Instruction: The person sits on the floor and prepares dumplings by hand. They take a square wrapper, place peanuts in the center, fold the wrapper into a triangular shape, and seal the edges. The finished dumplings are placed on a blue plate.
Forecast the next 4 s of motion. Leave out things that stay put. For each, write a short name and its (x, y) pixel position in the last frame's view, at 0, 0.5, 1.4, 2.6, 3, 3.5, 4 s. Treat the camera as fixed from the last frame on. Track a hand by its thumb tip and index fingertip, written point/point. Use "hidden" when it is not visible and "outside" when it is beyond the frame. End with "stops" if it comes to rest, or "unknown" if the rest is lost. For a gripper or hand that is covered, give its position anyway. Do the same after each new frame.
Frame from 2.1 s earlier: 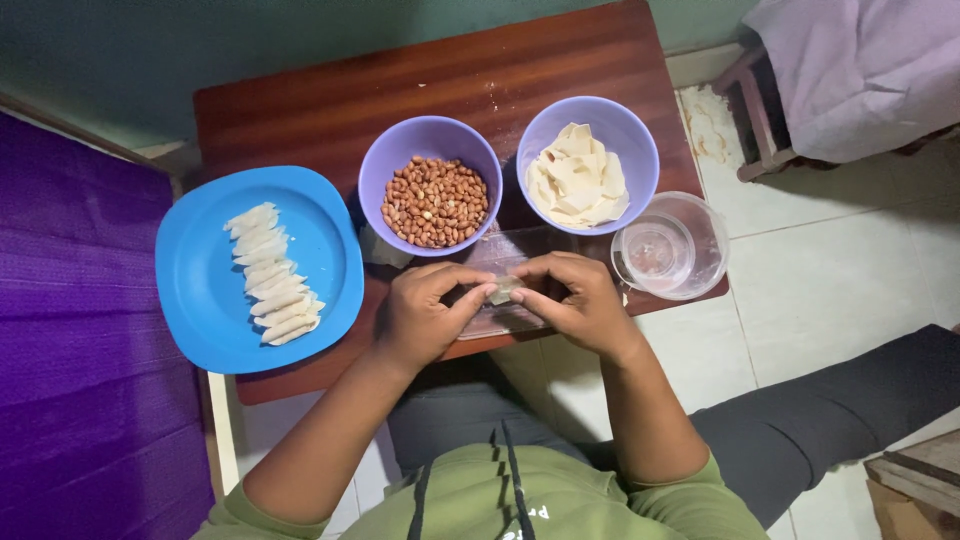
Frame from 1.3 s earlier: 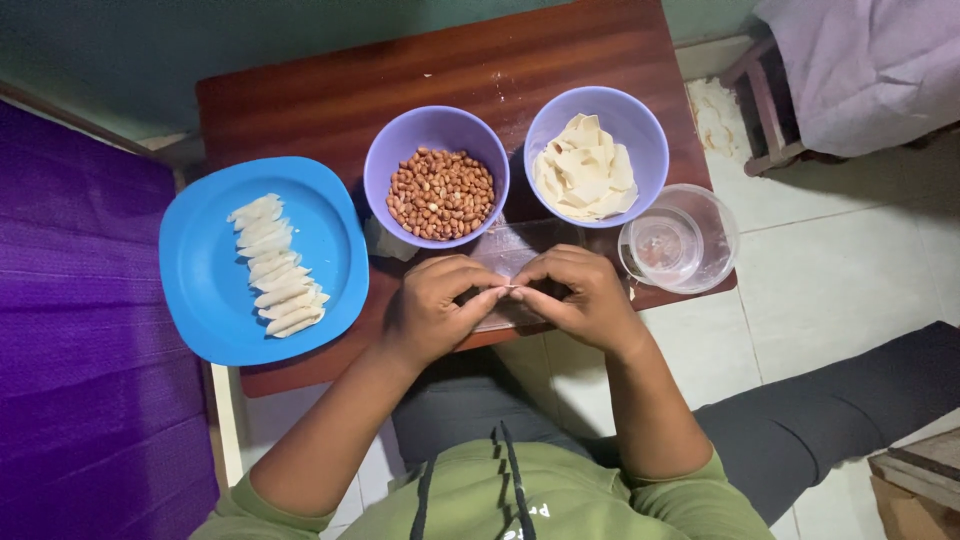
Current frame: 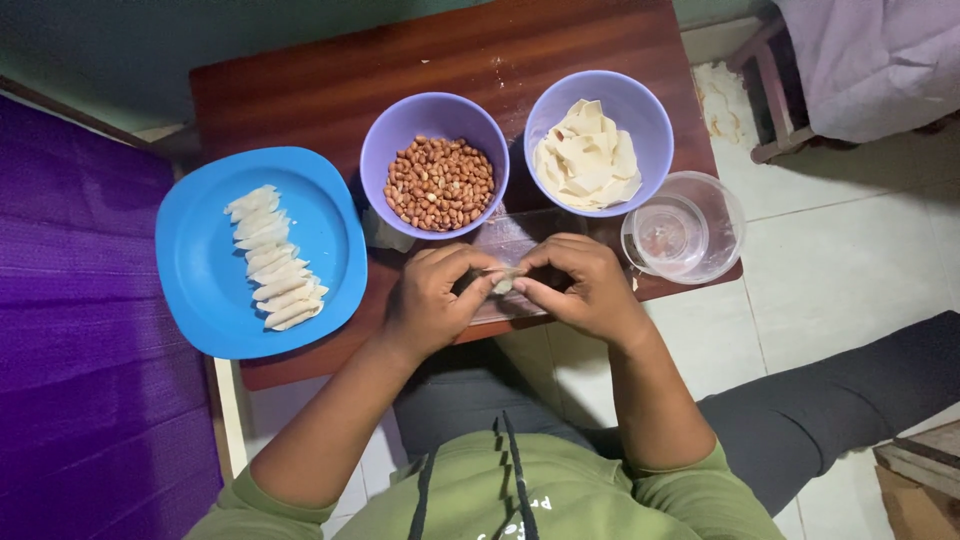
square dumpling wrapper: (506, 280) (510, 274) (509, 275) (504, 258) (508, 262) stops
right hand: (514, 280)/(522, 275) (519, 271)/(527, 275) (513, 280)/(525, 282) (521, 277)/(523, 273) (528, 266)/(537, 246) (533, 261)/(534, 250) (532, 259)/(528, 255)

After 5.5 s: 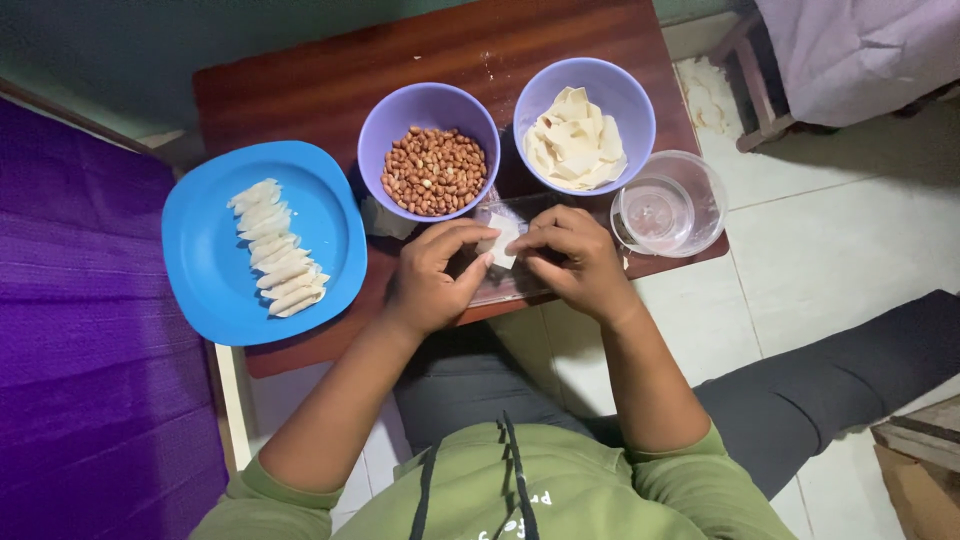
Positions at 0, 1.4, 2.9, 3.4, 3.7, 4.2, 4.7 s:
left hand: (491, 253)/(497, 233) (483, 260)/(493, 249) (472, 259)/(492, 262) (446, 227)/(457, 217) (420, 194)/(427, 184) (411, 190)/(421, 181) (415, 190)/(420, 181)
right hand: (518, 251)/(513, 248) (518, 261)/(518, 257) (516, 249)/(512, 228) (500, 224)/(490, 212) (469, 181)/(469, 177) (448, 188)/(455, 171) (444, 185)/(445, 180)

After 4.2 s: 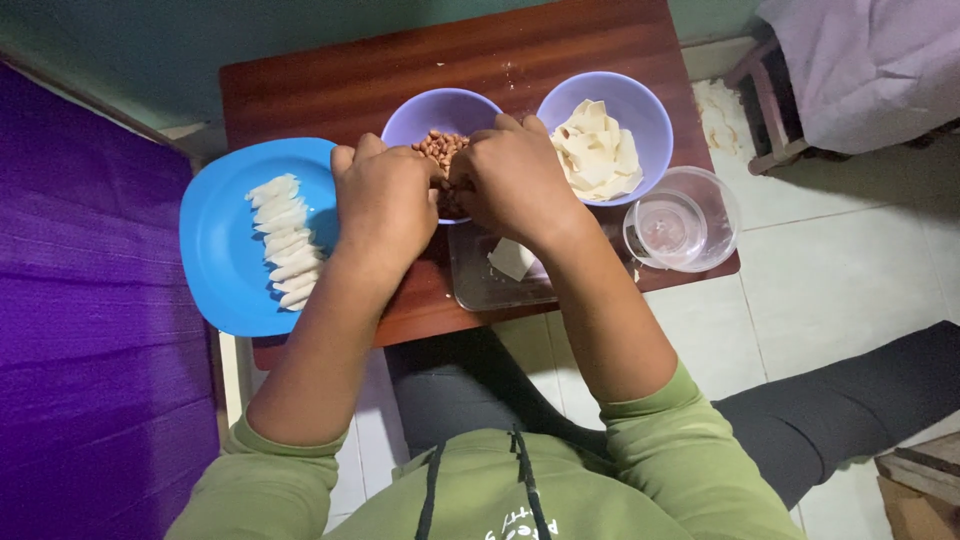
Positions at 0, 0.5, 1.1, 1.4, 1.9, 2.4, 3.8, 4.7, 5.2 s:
left hand: (426, 195)/(437, 187) (431, 195)/(436, 186) (445, 200)/(453, 188) (446, 190)/(453, 186) (506, 247)/(505, 238) (516, 289)/(514, 276) (516, 286)/(515, 281) stops
right hand: (464, 195)/(471, 178) (460, 192)/(461, 187) (476, 182)/(485, 180) (476, 189)/(483, 175) (527, 222)/(517, 228) (543, 275)/(541, 270) stops

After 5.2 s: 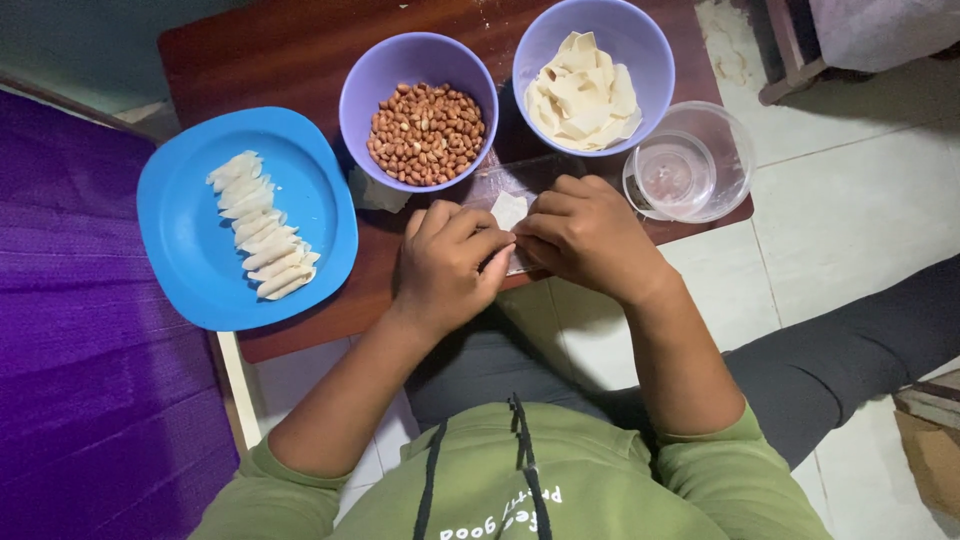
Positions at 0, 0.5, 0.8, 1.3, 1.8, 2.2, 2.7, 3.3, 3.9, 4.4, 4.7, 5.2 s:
left hand: (508, 246)/(506, 245) (509, 241)/(508, 239) (508, 244)/(506, 240) (509, 235)/(505, 233) (506, 232)/(508, 230) (503, 233)/(509, 226) (505, 228)/(505, 222) (503, 226)/(507, 218) (511, 231)/(508, 224) stops

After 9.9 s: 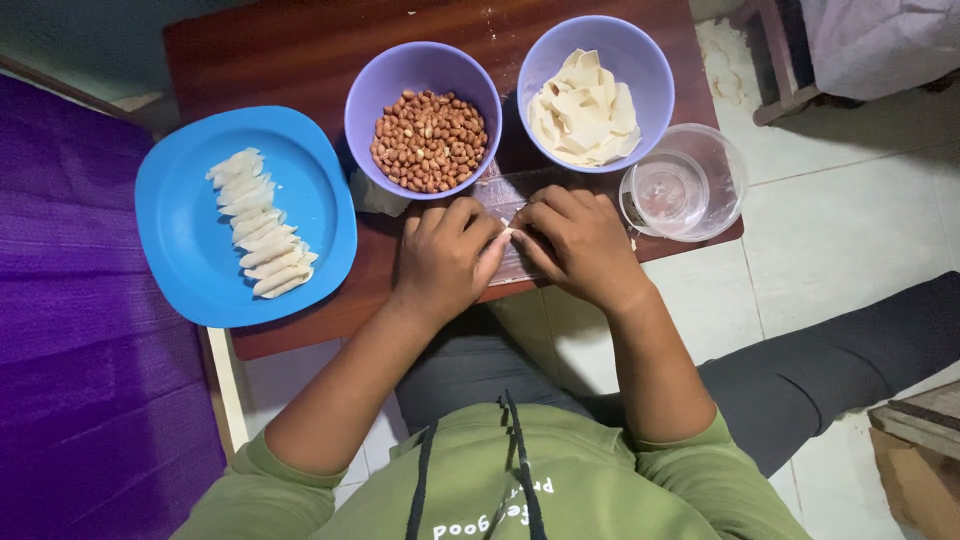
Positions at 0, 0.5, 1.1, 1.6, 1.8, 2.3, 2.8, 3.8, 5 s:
square dumpling wrapper: (507, 226) (506, 229) (506, 229) (504, 233) (502, 238) (554, 248) (670, 171) (623, 155) (622, 167)
left hand: (504, 238)/(495, 233) (505, 240)/(497, 236) (505, 237)/(494, 233) (507, 244)/(499, 234) (512, 244)/(500, 236) (553, 255)/(543, 247) (668, 177)/(661, 164) (622, 173)/(605, 151) (620, 185)/(603, 164)
right hand: (522, 237)/(523, 222) (521, 239)/(520, 223) (521, 237)/(519, 220) (523, 235)/(522, 222) (528, 234)/(523, 217) (647, 276)/(646, 245) (658, 233)/(677, 213) (615, 245)/(642, 160) (613, 252)/(618, 183)

